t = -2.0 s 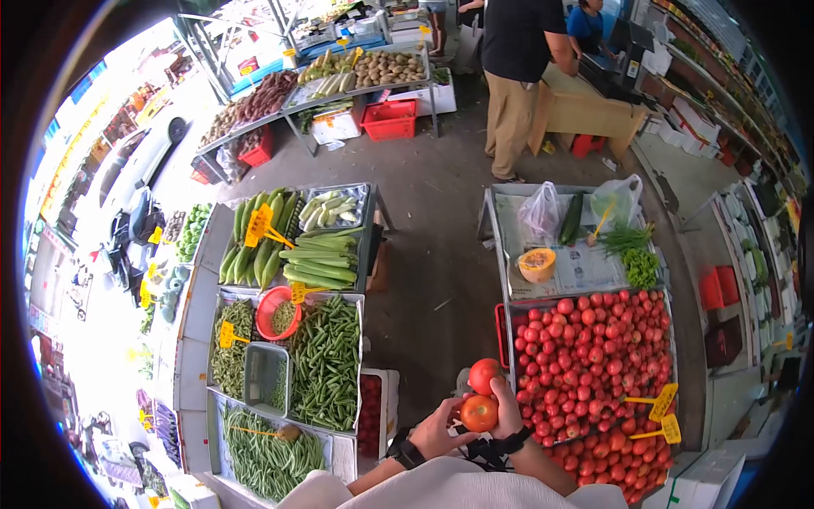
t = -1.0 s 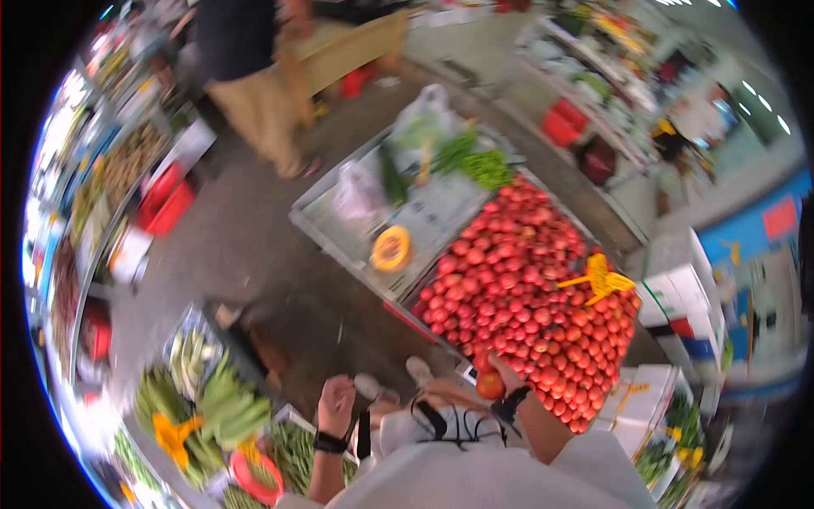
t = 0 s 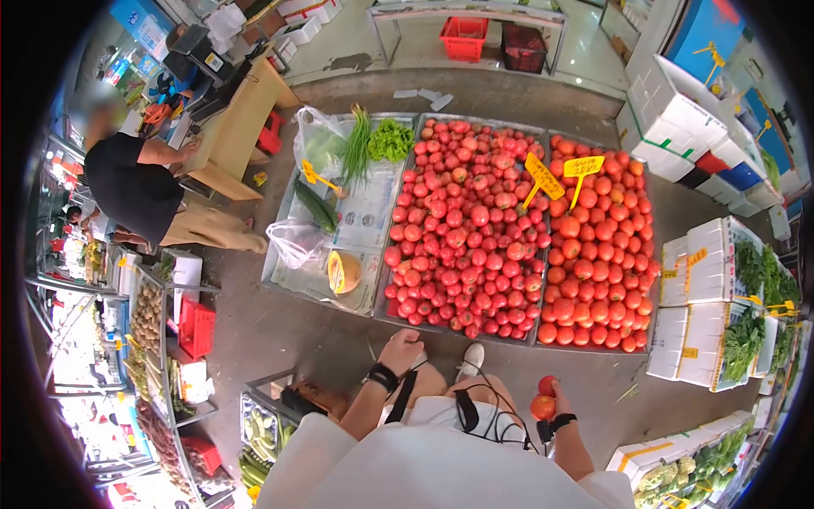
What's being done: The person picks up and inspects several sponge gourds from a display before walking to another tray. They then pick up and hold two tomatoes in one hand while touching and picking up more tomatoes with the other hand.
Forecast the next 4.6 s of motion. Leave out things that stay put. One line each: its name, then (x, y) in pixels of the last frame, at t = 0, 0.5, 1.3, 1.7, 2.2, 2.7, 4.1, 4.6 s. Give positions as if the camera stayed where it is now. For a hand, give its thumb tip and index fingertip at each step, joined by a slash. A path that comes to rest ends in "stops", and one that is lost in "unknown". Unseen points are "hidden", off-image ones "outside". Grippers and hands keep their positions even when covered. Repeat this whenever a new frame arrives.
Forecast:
red tomato: (548, 386) (525, 394) (489, 354) (493, 354) (497, 357) (507, 357) stops
orange-red tomato: (543, 407) (518, 415) (488, 374) (490, 374) (493, 377) (502, 377) stops
pinkish tomato with green stem: hidden hidden (490, 239) (490, 239) (496, 239) (501, 240) (513, 246) (495, 249)
left hand: (421, 344)/(416, 335) (440, 267)/(434, 257) (464, 248)/(463, 232) (464, 245)/(467, 231) (498, 247)/(504, 234) (504, 242)/(503, 230) (510, 241)/(515, 240) (497, 256)/(497, 240)
right hand: (555, 381)/(545, 385) (534, 389)/(522, 397) (497, 353)/(491, 356) (501, 353)/(494, 357) (504, 357)/(498, 359) (513, 359)/(508, 359) stops

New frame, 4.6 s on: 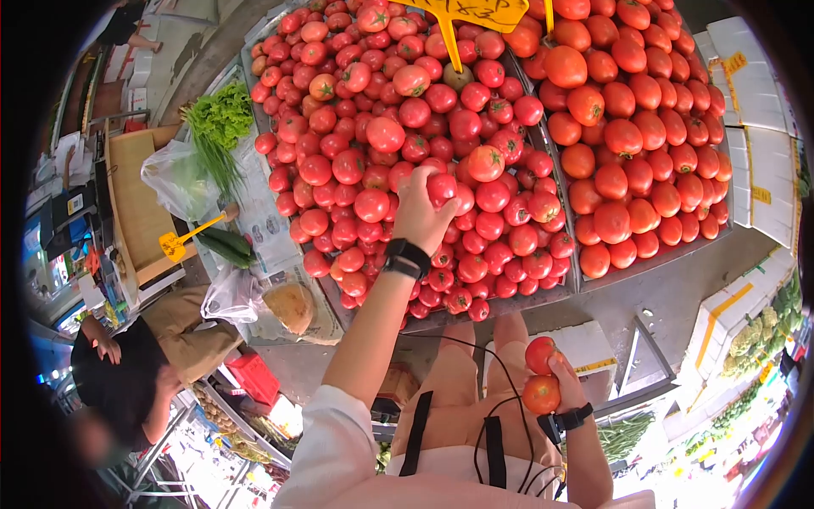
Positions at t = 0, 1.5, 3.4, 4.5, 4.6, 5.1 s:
red tomato: (541, 355) (544, 353) (638, 418) (531, 349) (537, 344) (559, 331)
orange-red tomato: (542, 393) (544, 392) (622, 448) (536, 392) (544, 386) (568, 372)
pinkish tomato with green stem: (441, 190) (451, 173) stops
left hand: (452, 201)/(435, 170) (470, 262)/(465, 234) unknown
right hand: (554, 359)/(545, 352) (557, 356)/(548, 347) (656, 420)/(634, 412) (548, 349)/(535, 342) (553, 344)/(540, 337) (576, 331)/(563, 325)

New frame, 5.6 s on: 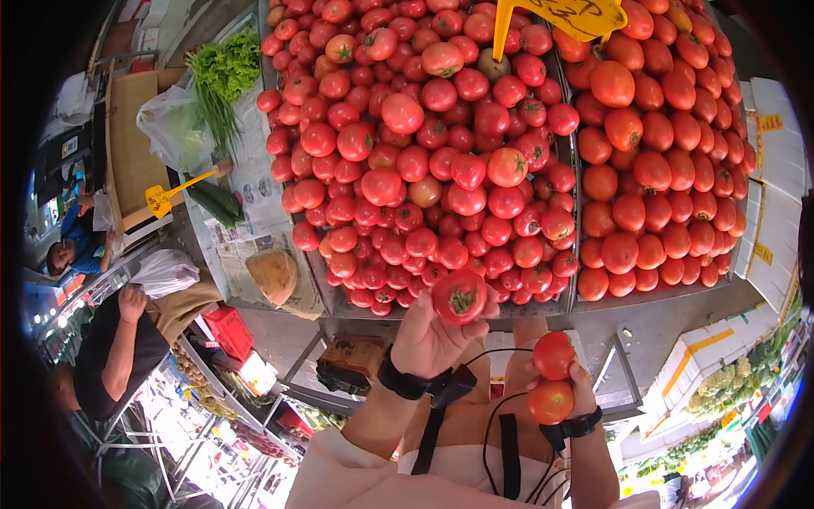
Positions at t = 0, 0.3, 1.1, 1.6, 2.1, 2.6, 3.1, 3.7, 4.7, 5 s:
red tomato: (553, 355) (582, 357) (580, 373) (584, 368) (581, 367) (579, 374) (561, 382) (550, 381) (546, 375) (559, 375)
orange-red tomato: (551, 400) (562, 411) (560, 427) (567, 420) (564, 417) (562, 426) (546, 430) (539, 430) (540, 423) (552, 424)
small pinkish-red tomato: (459, 296) (508, 350) (460, 277) (438, 257) (422, 241) (422, 241) (422, 241) (422, 241) (409, 203) (448, 148)
left hand: (405, 287)/(469, 270) (518, 379)/(509, 322) (467, 288)/(453, 264) (435, 207)/(418, 214) (441, 308)/(433, 306) (473, 328)/(478, 311) (478, 322)/(484, 308) (452, 314)/(457, 295) (416, 225)/(394, 194) (433, 130)/(440, 143)
right hand: (579, 363)/(548, 348) (619, 365)/(562, 335) (615, 380)/(558, 345) (617, 377)/(566, 345) (611, 374)/(565, 345) (609, 380)/(562, 353) (596, 391)/(546, 360) (585, 394)/(533, 366) (580, 385)/(528, 362) (593, 385)/(543, 361)

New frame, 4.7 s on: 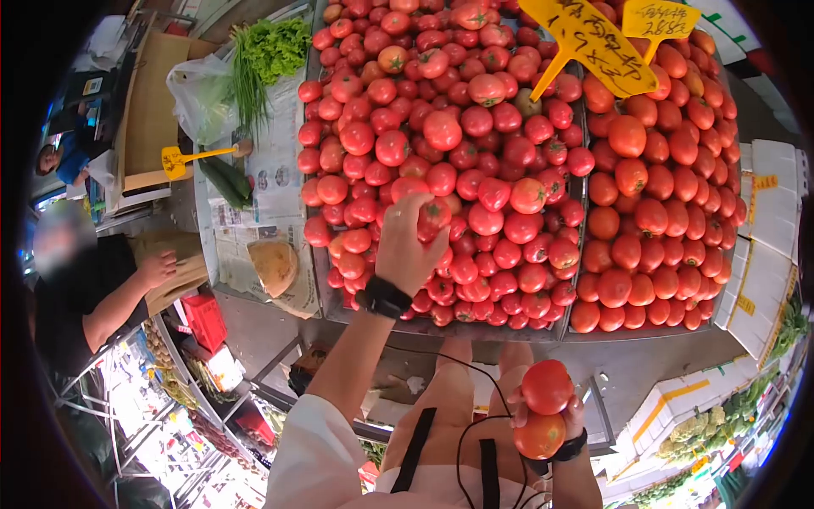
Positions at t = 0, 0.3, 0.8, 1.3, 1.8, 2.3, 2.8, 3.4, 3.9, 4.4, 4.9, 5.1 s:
red tomato: (547, 387) (559, 387) (586, 384) (580, 386) (571, 393) (596, 402) (630, 435) (643, 466) outside (679, 502) (708, 484) (732, 473)
orange-red tomato: (539, 433) (551, 433) (575, 430) (570, 433) (560, 438) (578, 449) (603, 481) (612, 502) outside outside (694, 498) (720, 487)
small pinkish-red tomato: (434, 214) (477, 170) (486, 163) hidden hidden hidden hidden hidden hidden hidden hidden hidden
left hand: (446, 231)/(433, 199) (476, 149)/(476, 163) (505, 168)/(492, 147) (503, 221)/(491, 178) (494, 178)/(476, 142) (492, 214)/(492, 191) (417, 425)/(414, 408) (419, 457)/(414, 443) (460, 429)/(462, 414) (588, 422)/(590, 405) (701, 412)/(704, 399) (733, 397)/(736, 387)
right hand: (580, 395)/(530, 375) (592, 397)/(543, 375) (616, 392)/(572, 369) (612, 396)/(566, 373) (602, 406)/(552, 386) (625, 415)/(577, 394) (666, 435)/(619, 431) (673, 467)/(631, 464) outside/(638, 508) outside/(679, 498) (705, 491)/(709, 479) (730, 481)/(733, 468)

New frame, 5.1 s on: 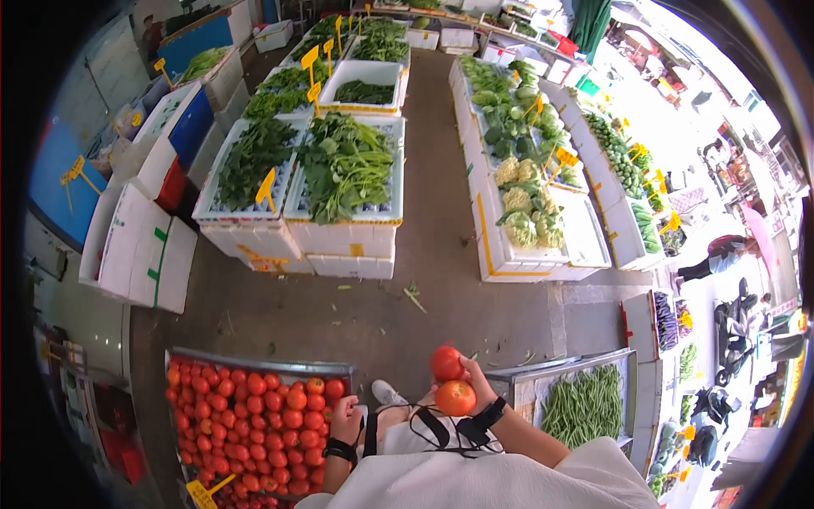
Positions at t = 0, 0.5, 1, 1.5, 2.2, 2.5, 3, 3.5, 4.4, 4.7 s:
red tomato: (446, 364) (414, 279) (355, 212) (217, 238) (116, 254) (101, 268) (87, 299) (80, 314) (76, 338) (76, 336)
orange-red tomato: (455, 397) (418, 313) (373, 230) (233, 244) (124, 252) (109, 263) (92, 292) (82, 305) (77, 330) (78, 332)
left hand: (358, 409)/(354, 399) (366, 317)/(365, 311) (322, 277)/(325, 279) (232, 267)/(234, 266) (122, 283)/(123, 285) (101, 292)/(103, 293) (93, 313)/(94, 314) (82, 323)/(83, 325) (84, 373)/(84, 376) (93, 416)/(94, 418)
right hand: (462, 357)/(437, 370) (429, 270)/(406, 291) (363, 200)/(350, 223) (224, 221)/(217, 244) (117, 241)/(115, 260) (100, 256)/(103, 273) (82, 290)/(89, 301) (76, 306)/(81, 317) (72, 333)/(78, 340) (71, 333)/(79, 338)

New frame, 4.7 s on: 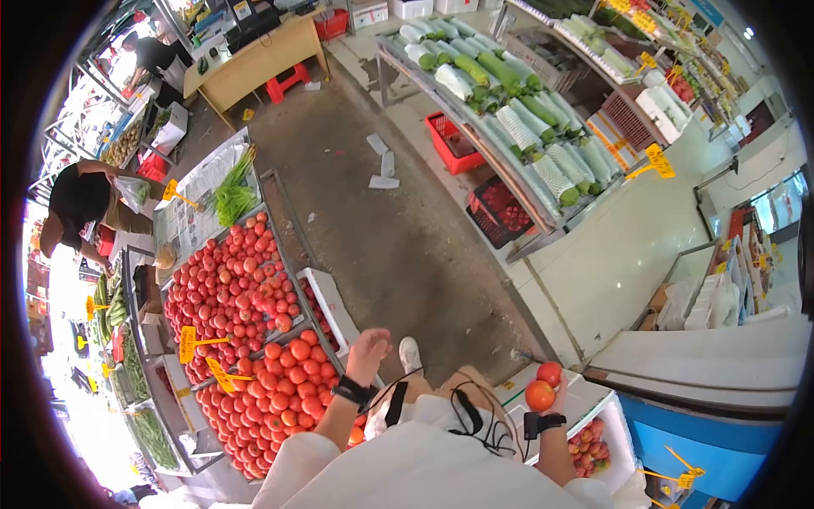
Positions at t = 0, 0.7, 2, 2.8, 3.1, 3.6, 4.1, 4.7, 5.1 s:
red tomato: (549, 374) (527, 255) (322, 310) (317, 317) (320, 343) (323, 360) (319, 352) (318, 351) (314, 343)
orange-red tomato: (539, 394) (532, 277) (335, 309) (327, 315) (329, 342) (332, 360) (329, 352) (327, 351) (323, 344)
large red tomato with green stem: hidden hidden (307, 405) (308, 424) (323, 438) (311, 396) (316, 384) (308, 386) (308, 386)
left hand: (384, 342)/(387, 333) (422, 242)/(420, 235) (307, 395)/(301, 412) (303, 436)/(302, 418) (318, 433)/(321, 440) (319, 392)/(303, 397) (326, 380)/(307, 382) (266, 391)/(257, 400) (256, 381)/(251, 394)
right hand: (563, 371)/(543, 373) (540, 246)/(522, 261) (314, 297)/(327, 313) (309, 307)/(322, 320) (311, 333)/(325, 346) (313, 351)/(328, 363) (311, 342)/(325, 354) (309, 341)/(323, 353) (307, 333)/(319, 346)

